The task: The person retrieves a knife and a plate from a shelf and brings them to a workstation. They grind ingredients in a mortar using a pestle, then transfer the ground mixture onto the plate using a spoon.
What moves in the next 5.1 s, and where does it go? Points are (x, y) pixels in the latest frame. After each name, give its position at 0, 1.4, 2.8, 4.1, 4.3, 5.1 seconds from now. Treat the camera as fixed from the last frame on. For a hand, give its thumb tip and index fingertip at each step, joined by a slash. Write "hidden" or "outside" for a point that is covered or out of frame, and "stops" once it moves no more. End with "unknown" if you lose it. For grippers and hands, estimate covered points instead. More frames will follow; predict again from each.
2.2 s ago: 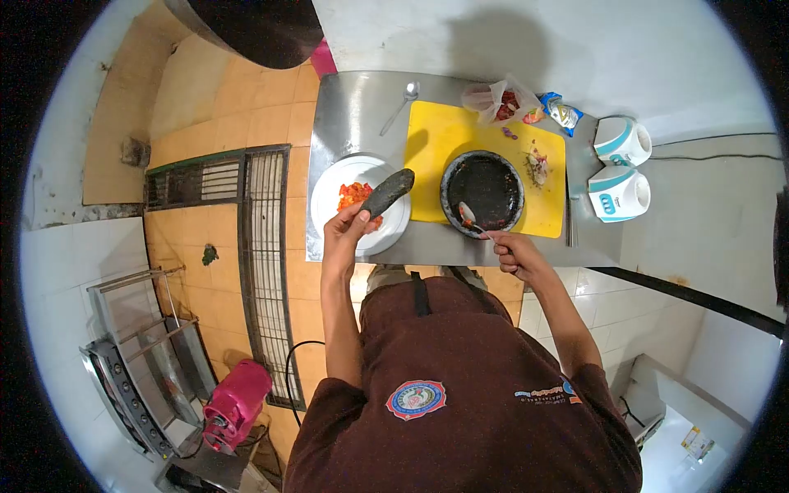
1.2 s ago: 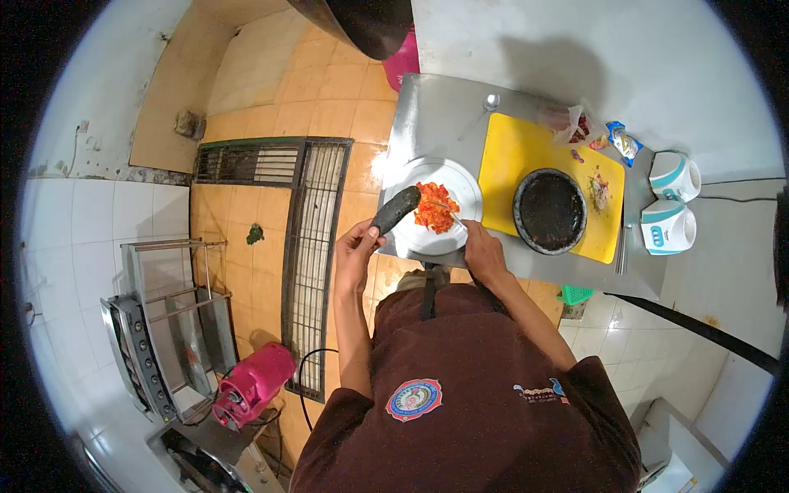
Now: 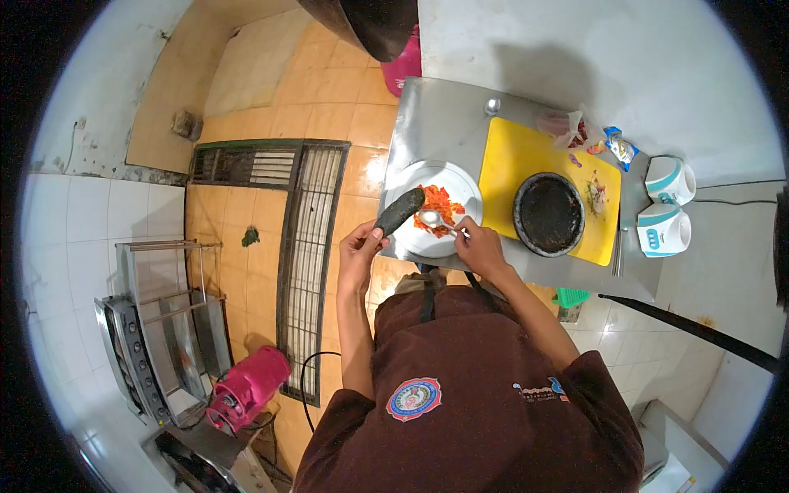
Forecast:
dark stone pestle: (398, 211) (405, 214) (414, 218) (415, 224) (414, 226) (383, 231)
metal spoon: (445, 227) (461, 223) (459, 221) (473, 208) (468, 216) (462, 201)
left hand: (378, 230)/(382, 220) (388, 229)/(387, 221) (401, 231)/(396, 225) (402, 245)/(399, 230) (404, 245)/(403, 231) (375, 248)/(367, 235)
right hand: (459, 235)/(460, 229) (475, 239)/(473, 227) (476, 238)/(474, 229) (492, 229)/(485, 221) (486, 234)/(481, 223) (478, 219)/(469, 207)

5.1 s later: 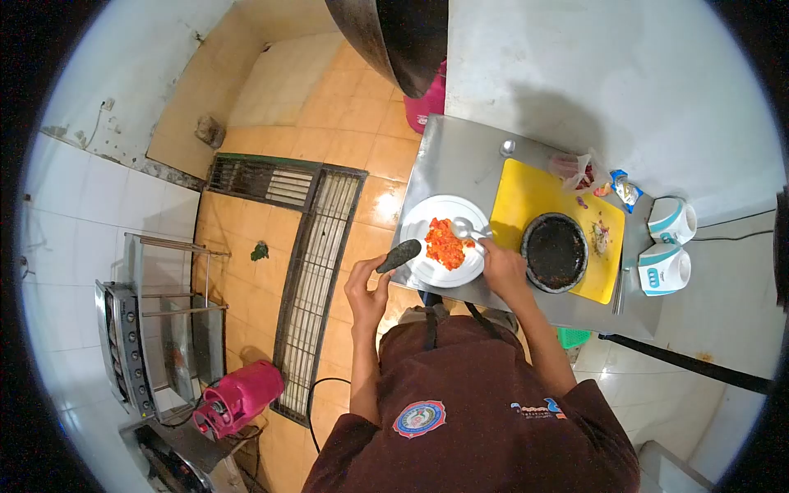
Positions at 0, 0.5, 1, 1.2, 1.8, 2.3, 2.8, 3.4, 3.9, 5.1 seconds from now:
metal spoon: (473, 235) (468, 255) (466, 256) (447, 257) (452, 249) (474, 252) (478, 259) (473, 253) stops
right hand: (487, 253)/(479, 241) (485, 270)/(474, 257) (476, 268)/(469, 255) (463, 271)/(454, 260) (466, 263)/(458, 251) (488, 270)/(481, 256) (491, 278)/(484, 262) (487, 270)/(479, 257) (476, 273)/(475, 259) (483, 269)/(476, 253)

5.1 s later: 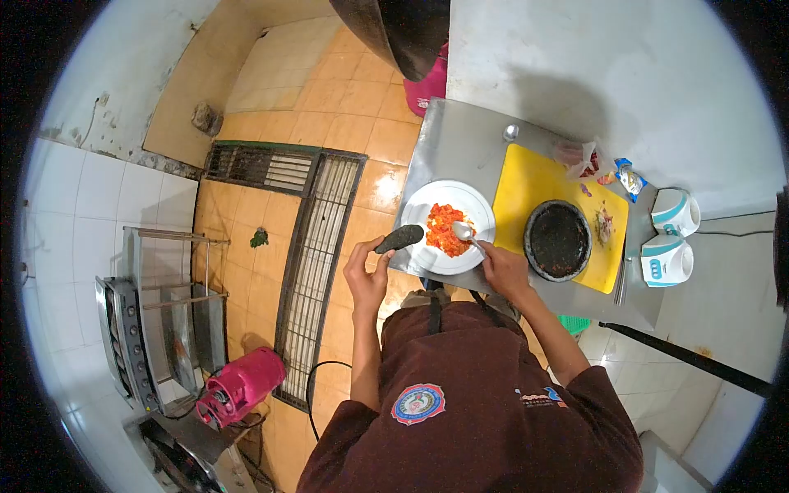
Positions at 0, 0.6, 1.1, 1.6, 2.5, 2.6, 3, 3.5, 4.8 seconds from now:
dark stone pestle: (399, 239) (405, 232) (415, 235) (458, 244) (484, 251) (483, 246) (482, 231) (482, 210) (488, 224)
metal spoon: (473, 240) (476, 243) (466, 248) (589, 249) (590, 253) (591, 259) (574, 273) (564, 269) (584, 265)
left hand: (390, 252)/(382, 239) (393, 245)/(387, 232) (403, 246)/(397, 235) (446, 258)/(435, 247) (472, 265)/(464, 254) (471, 260)/(464, 247) (470, 242)/(464, 229) (468, 218)/(463, 203) (475, 234)/(469, 220)
right hand: (486, 257)/(478, 240) (489, 261)/(483, 245) (479, 254)/(472, 252) (599, 264)/(598, 255) (602, 266)/(597, 258) (603, 271)/(599, 261) (587, 280)/(582, 275) (573, 282)/(572, 277) (602, 274)/(592, 267)

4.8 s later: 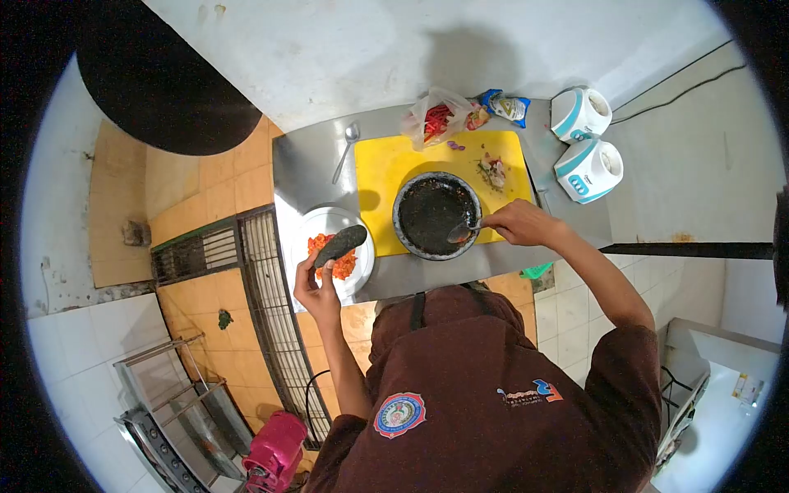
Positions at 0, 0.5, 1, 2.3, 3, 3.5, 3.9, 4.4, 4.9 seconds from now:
dark stone pestle: (339, 245) (338, 253) (336, 246) (333, 248) (369, 239) (385, 274) (380, 277) (366, 258) (358, 250)
metal spoon: (472, 229) (457, 206) (440, 229) (444, 246) (472, 219) (470, 225) (463, 223) (478, 231) (469, 250)
left hand: (330, 261)/(319, 251) (329, 270)/(317, 261) (328, 263)/(315, 251) (324, 265)/(311, 253) (358, 257)/(344, 246) (380, 294)/(363, 287) (376, 296)/(358, 289) (357, 277)/(343, 268) (347, 267)/(335, 255)
right hand: (497, 229)/(482, 226) (477, 208)/(471, 205) (462, 230)/(455, 222) (460, 256)/(455, 246) (497, 220)/(485, 217) (492, 213)/(481, 216) (484, 215)/(474, 216) (502, 234)/(493, 229) (488, 264)/(483, 253)

